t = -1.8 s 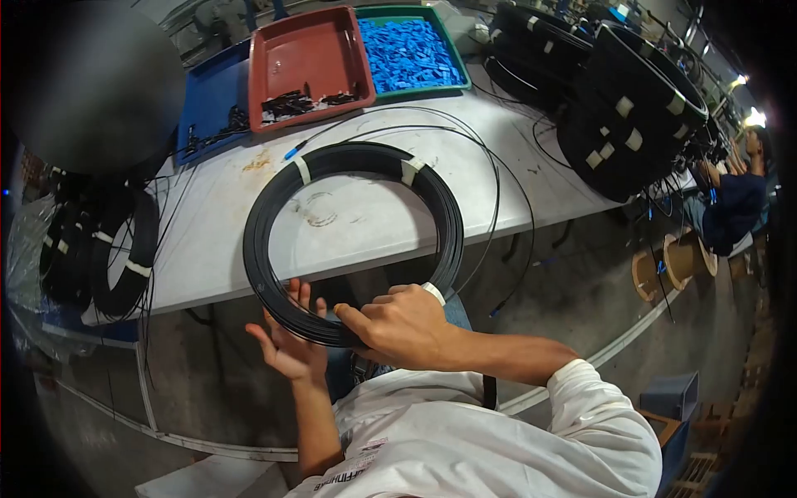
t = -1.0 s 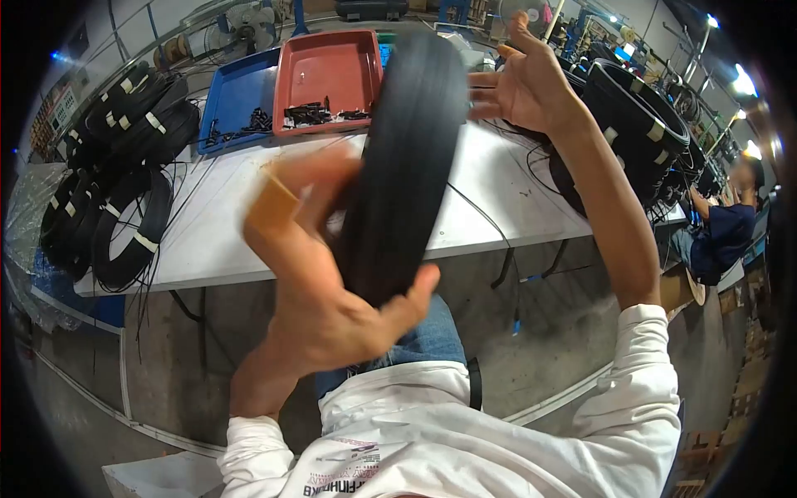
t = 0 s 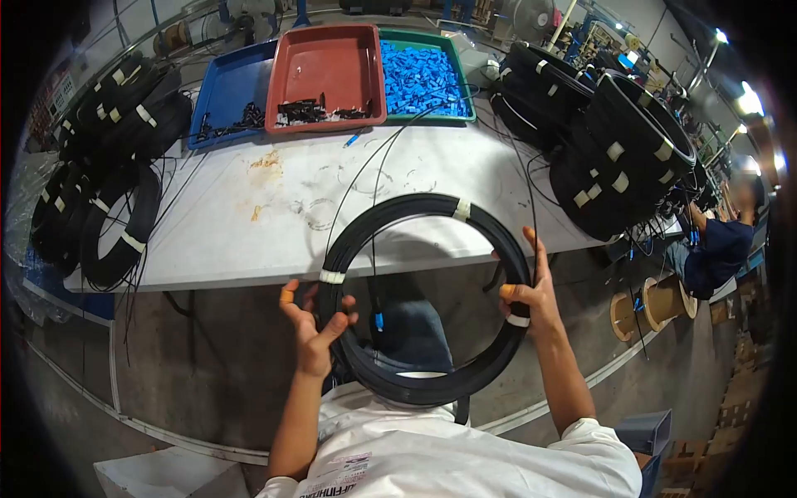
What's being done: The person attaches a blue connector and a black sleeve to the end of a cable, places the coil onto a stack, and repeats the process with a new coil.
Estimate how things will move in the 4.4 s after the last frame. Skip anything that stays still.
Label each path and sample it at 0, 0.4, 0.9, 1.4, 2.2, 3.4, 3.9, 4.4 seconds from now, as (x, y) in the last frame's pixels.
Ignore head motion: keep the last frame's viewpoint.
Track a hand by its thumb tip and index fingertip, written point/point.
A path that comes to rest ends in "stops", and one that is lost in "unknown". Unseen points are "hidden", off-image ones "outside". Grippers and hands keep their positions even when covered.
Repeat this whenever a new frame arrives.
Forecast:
black cable coil with blue connectors: (426, 299) (417, 260) outside (568, 48) (553, 82) (554, 84) (559, 65) (562, 63)
left hand: (344, 314)/(299, 278) (337, 296)/(265, 257) outside (534, 7)/outside (521, 40)/(525, 23) (526, 44)/(509, 26) (506, 23)/(486, 17) (301, 158)/(302, 165)
right hand: (506, 292)/(529, 228) (512, 230)/(525, 160) outside (609, 46)/(614, 49) (595, 88)/(604, 82) (596, 86)/(604, 82) (594, 64)/(597, 52) (310, 130)/(306, 140)

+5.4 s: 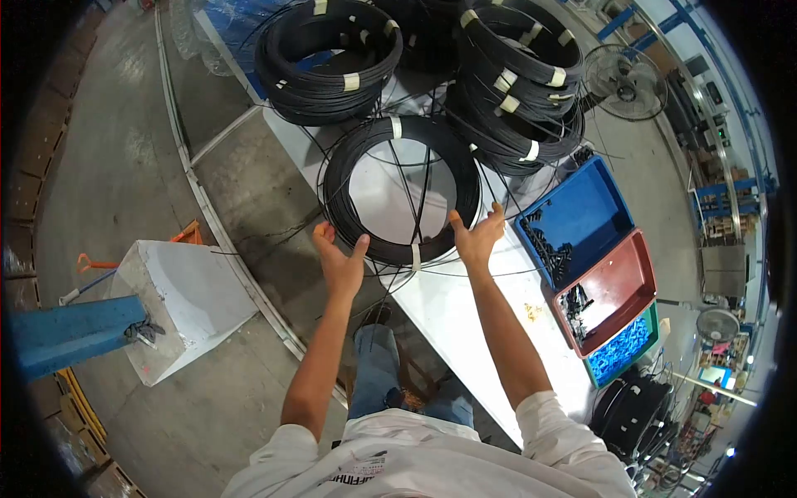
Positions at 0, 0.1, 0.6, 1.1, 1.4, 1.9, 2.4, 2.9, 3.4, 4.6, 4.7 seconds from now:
black cable coil with white tape: (401, 190) (402, 191) (409, 228) (454, 313) (490, 351) (505, 377) (501, 383) (501, 391) (504, 405) (503, 393) (503, 398)
left hand: (362, 235)/(327, 224) (372, 220)/(325, 210) (366, 263)/(323, 245) (407, 346)/(378, 325) (450, 378)/(438, 358) (476, 348)/(472, 312) (490, 358)/(500, 327) (480, 395)/(484, 378) (462, 447)/(503, 453) (473, 412)/(475, 393) (474, 418)/(475, 400)
right hand: (452, 215)/(490, 202) (445, 211)/(494, 190) (470, 257)/(505, 218) (495, 350)/(530, 322) (515, 389)/(552, 368) (536, 393)/(568, 372) (514, 430)/(538, 429) (538, 432)/(554, 424) (465, 453)/(477, 449) (581, 388)/(593, 389) (586, 394)/(593, 393)

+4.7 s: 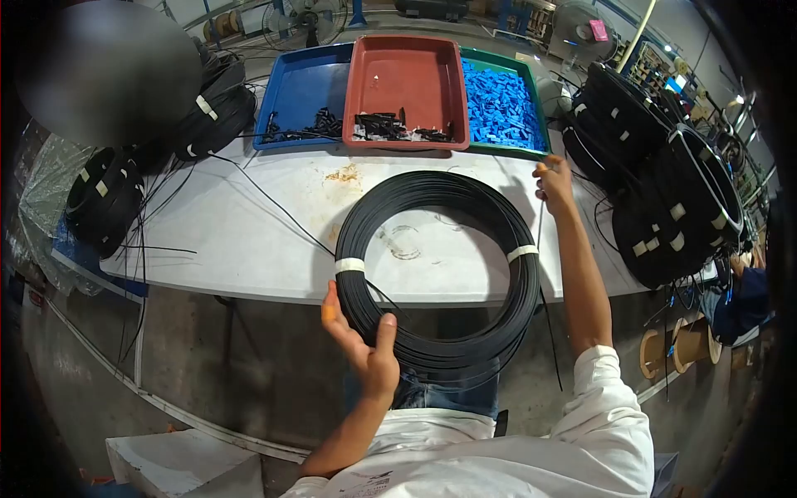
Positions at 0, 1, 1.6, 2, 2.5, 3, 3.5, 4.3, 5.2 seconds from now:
black cable coil with white tape: (437, 271) (459, 274) (459, 272) (460, 270) (448, 258) (444, 249) (441, 240) (446, 239) (430, 236)
left hand: (385, 318)/(331, 287) (324, 277)/(315, 253) (298, 263)/(283, 222) (404, 242)/(395, 184) (389, 227)/(408, 176) (277, 122)/(282, 119) (274, 120)/(283, 109) (288, 115)/(295, 109) (305, 112)/(317, 102)
right hand: (536, 164)/(544, 157) (454, 212)/(438, 155) (449, 211)/(436, 168) (422, 173)/(424, 148) (427, 138)/(423, 129) (420, 150)/(416, 144) (416, 156)/(411, 149) (419, 156)/(412, 153) (417, 154)/(410, 145)

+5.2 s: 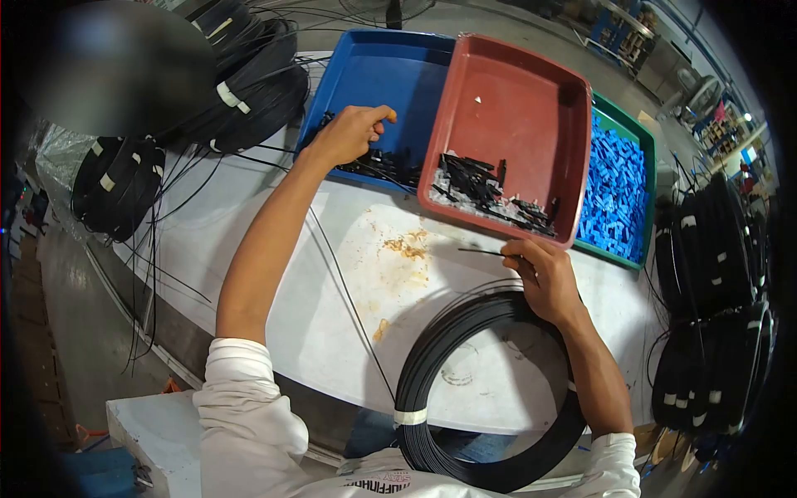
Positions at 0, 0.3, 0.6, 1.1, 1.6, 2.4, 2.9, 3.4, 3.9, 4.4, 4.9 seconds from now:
black cable coil with white tape: (491, 388) (483, 380) (482, 379) (499, 395) (515, 396) (507, 393) (510, 393) (517, 410) (506, 405) stops
small black sleeve: hidden (372, 116) (374, 137) (438, 224) (473, 240) (468, 241) (484, 248) (537, 268) hidden hidden hidden
left hand: (372, 130)/(391, 119) (380, 120)/(382, 96) (379, 145)/(373, 108) (440, 236)/(432, 188) (471, 253)/(465, 202) (465, 251)/(453, 207) (481, 259)/(479, 227) (526, 268)/(527, 231) (463, 229)/(474, 219) (459, 191)/(477, 186) (488, 187)/(516, 178)
right hand: (512, 262)/(508, 251) (513, 258)/(508, 247) (514, 254)/(510, 244) (502, 250)/(503, 239) (512, 261)/(510, 242) (508, 264)/(503, 244) (522, 264)/(513, 249) (544, 283)/(549, 263) (548, 278)/(539, 267) (535, 291)/(534, 283) (533, 297)/(531, 286)

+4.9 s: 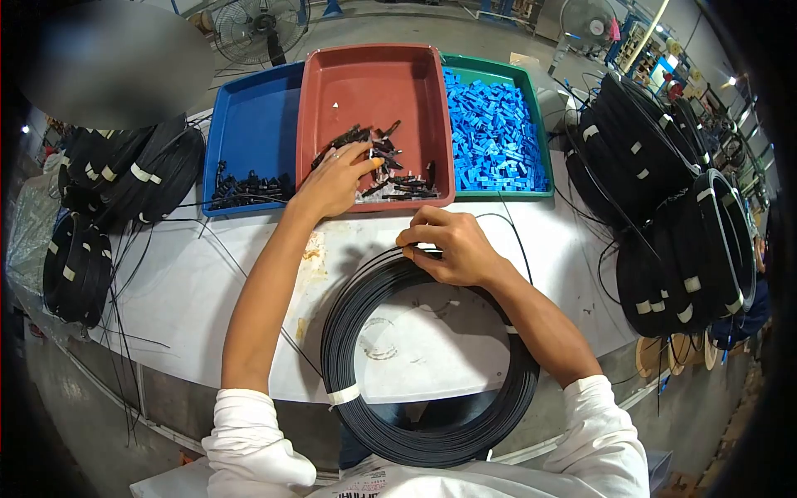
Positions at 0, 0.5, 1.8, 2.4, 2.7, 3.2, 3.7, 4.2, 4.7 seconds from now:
black cable coil with white tape: (430, 359) (434, 358) (435, 364) (430, 377) (428, 384) (427, 376) (424, 378) (423, 381) (424, 392)
black connector body: hidden hidden (365, 156) (365, 264) (381, 296) (388, 298) (384, 293) (386, 297) (369, 256)
left hand: (353, 176)/(377, 159) (336, 159)/(340, 154) (365, 166)/(365, 144) (366, 278)/(364, 244) (376, 307)/(380, 285) (379, 306)/(374, 279) (379, 306)/(378, 287) (378, 308)/(379, 289) (381, 266)/(372, 245)
right hand: (411, 254)/(403, 244) (413, 256)/(406, 247) (414, 234)/(412, 228) (408, 266)/(405, 258) (420, 299)/(418, 288) (430, 279)/(429, 268) (422, 301)/(417, 292) (411, 303)/(408, 299) (396, 263)/(397, 250)

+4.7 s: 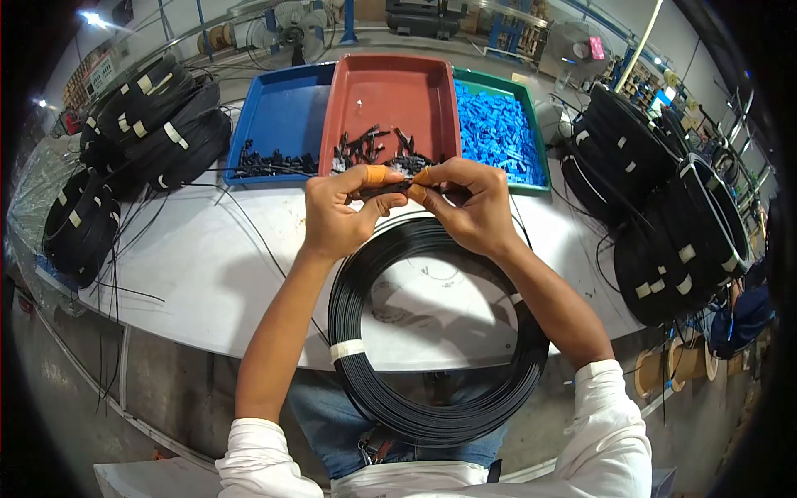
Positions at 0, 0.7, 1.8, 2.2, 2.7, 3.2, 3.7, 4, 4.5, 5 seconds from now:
black connector body: (394, 188) (404, 226) (401, 229) (394, 229) (397, 230) (396, 233) (392, 230) (388, 232) (373, 216) (381, 219)
left hand: (403, 198)/(397, 178) (410, 231)/(401, 215) (408, 235)/(399, 221) (405, 234)/(394, 220) (394, 226)/(398, 218) (403, 231)/(396, 225) (398, 226)/(391, 219) (394, 225)/(387, 222) (378, 217)/(376, 211) (386, 223)/(394, 211)
right hand: (417, 193)/(419, 181) (425, 230)/(423, 223) (418, 237)/(417, 229) (411, 239)/(410, 229) (410, 236)/(414, 236) (406, 244)/(411, 237) (407, 235)/(411, 234) (403, 238)/(406, 235) (426, 228)/(426, 213) (418, 230)/(413, 226)

